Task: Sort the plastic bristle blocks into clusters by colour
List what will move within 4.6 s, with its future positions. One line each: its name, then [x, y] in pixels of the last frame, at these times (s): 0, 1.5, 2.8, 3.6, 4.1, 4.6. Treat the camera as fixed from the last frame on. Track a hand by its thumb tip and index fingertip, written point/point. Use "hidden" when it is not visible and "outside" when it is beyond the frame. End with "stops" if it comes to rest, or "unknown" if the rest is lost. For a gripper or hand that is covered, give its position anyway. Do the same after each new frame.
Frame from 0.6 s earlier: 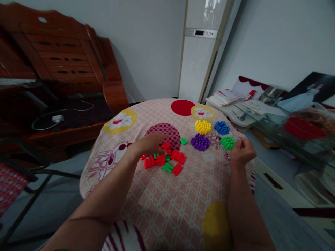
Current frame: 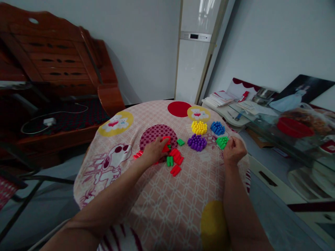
green block: hidden [163, 143] [163, 141] [191, 146] [228, 145] hidden
green block: hidden [192, 140] [223, 138] hidden hidden hidden
left hand: [166, 153]/[168, 140] [191, 146]/[190, 144] [162, 143]/[162, 141] [190, 145]/[190, 141] [176, 137]/[177, 137] [178, 142]/[182, 139]
right hand: [232, 139]/[229, 139] [193, 144]/[192, 148] [220, 139]/[219, 141] [192, 148]/[189, 143] [230, 146]/[229, 145] [228, 149]/[227, 148]

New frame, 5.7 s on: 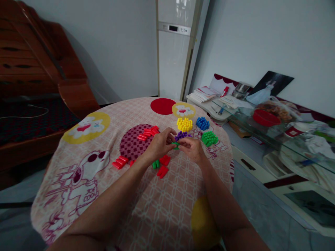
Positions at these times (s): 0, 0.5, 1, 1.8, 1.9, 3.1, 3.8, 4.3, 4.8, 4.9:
green block: [176, 145] [206, 136] hidden hidden hidden hidden hidden hidden hidden hidden
green block: [156, 165] [156, 165] [156, 165] [157, 168] [157, 168] [216, 145] hidden hidden hidden hidden
red block: [165, 160] [165, 160] [165, 160] [165, 160] [165, 160] [165, 160] [165, 160] [180, 158] [196, 155] [195, 156]
left hand: [176, 147]/[176, 137] [174, 141]/[175, 137] [151, 151]/[154, 150] [155, 164]/[160, 159] [154, 167]/[157, 164] [163, 143]/[164, 141] [164, 154]/[168, 152] [178, 158]/[182, 157] [161, 137]/[165, 129] [156, 136]/[160, 129]
right hand: [178, 146]/[176, 144] [205, 138]/[206, 135] [218, 142]/[218, 142] [225, 141]/[223, 137] [225, 140]/[224, 136] [218, 147]/[214, 144] [193, 157]/[191, 155] [187, 161]/[186, 162] [197, 158]/[197, 160] [197, 159]/[197, 161]

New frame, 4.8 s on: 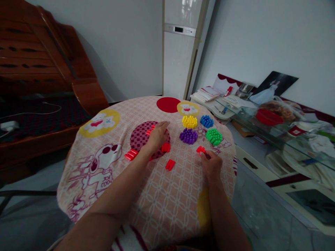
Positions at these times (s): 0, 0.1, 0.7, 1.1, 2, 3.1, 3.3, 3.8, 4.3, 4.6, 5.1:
red block: [158, 132] [159, 132] [163, 136] [180, 141] [196, 154] [196, 155] [196, 155] [196, 155] hidden hidden hidden
red block: hidden hidden hidden [155, 133] [155, 133] [155, 133] [158, 132] [164, 132] [192, 156] [195, 157] hidden
left hand: [167, 133]/[171, 126] [163, 133]/[167, 126] [161, 137]/[163, 133] [179, 141]/[181, 137] [192, 157]/[197, 154] [176, 140]/[180, 134] [157, 130]/[160, 127] [162, 132]/[165, 129] [188, 155]/[189, 154] [189, 157]/[191, 156] [192, 157]/[193, 155]

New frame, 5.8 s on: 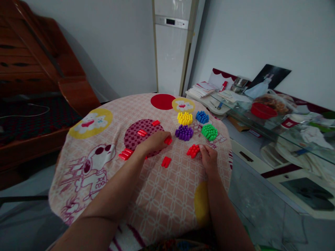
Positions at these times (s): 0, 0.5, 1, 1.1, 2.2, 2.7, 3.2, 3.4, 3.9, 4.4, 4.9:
red block: [168, 140] [191, 154] [191, 155] [191, 155] hidden hidden hidden hidden hidden hidden hidden
red block: [141, 156] [141, 156] [141, 156] [141, 156] [178, 145] [187, 149] hidden hidden hidden hidden hidden
red block: [126, 154] [126, 154] [126, 154] [126, 154] [126, 154] [126, 154] [126, 154] [126, 154] [128, 157] [193, 147] hidden
left hand: [165, 144]/[170, 142] [188, 155]/[189, 155] [186, 156]/[189, 151] [186, 155]/[189, 150] [177, 145]/[179, 143] [189, 144]/[190, 145] [152, 142]/[153, 137] [131, 153]/[133, 146] [131, 158]/[131, 153] [190, 149]/[192, 148] [205, 155]/[204, 154]
right hand: [202, 146]/[196, 153] [201, 146]/[199, 153] [201, 146]/[200, 153] [201, 146]/[199, 153] [201, 146]/[198, 152] [201, 146]/[200, 154] [201, 147]/[199, 153] [201, 146]/[200, 154] [202, 146]/[202, 154] [204, 145]/[199, 151] [210, 145]/[207, 153]

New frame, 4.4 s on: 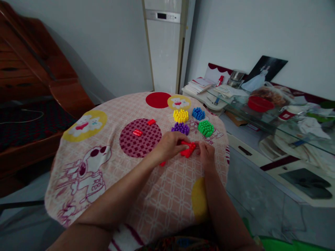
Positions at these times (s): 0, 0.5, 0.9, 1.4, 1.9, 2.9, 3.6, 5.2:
red block: [163, 164] [163, 164] [163, 164] [163, 164] [163, 164] [164, 160] [181, 151] hidden
red block: [137, 132] [137, 132] [137, 132] [143, 132] [149, 131] [181, 149] hidden hidden
red block: [151, 122] [151, 122] [151, 122] [151, 122] [151, 122] [151, 122] [151, 122] [173, 138]
left hand: [185, 146]/[188, 145] [201, 151]/[201, 151] [203, 152]/[204, 150] [142, 131]/[144, 129] [154, 134]/[152, 134] [161, 164]/[161, 158] [178, 152]/[185, 151] [171, 138]/[175, 137]
right hand: [200, 142]/[196, 148] [206, 141]/[203, 150] [206, 142]/[204, 150] [205, 141]/[199, 145] stops

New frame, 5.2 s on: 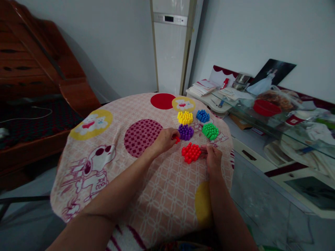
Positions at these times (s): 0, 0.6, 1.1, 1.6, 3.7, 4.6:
blue block cluster: [203, 116] [203, 116] [203, 116] [203, 116] [160, 140] hidden
green block cluster: [210, 131] [210, 131] [210, 131] [199, 131] [168, 155] hidden
red block: [177, 139] [186, 145] hidden hidden hidden hidden
left hand: [175, 140]/[179, 139] [179, 142]/[185, 141] [202, 163]/[206, 158] [187, 145]/[188, 143] unknown
right hand: [208, 145]/[202, 148] [208, 144]/[202, 148] [224, 135]/[220, 135] [201, 123]/[200, 122] [152, 129]/[146, 123] [172, 158]/[170, 140]

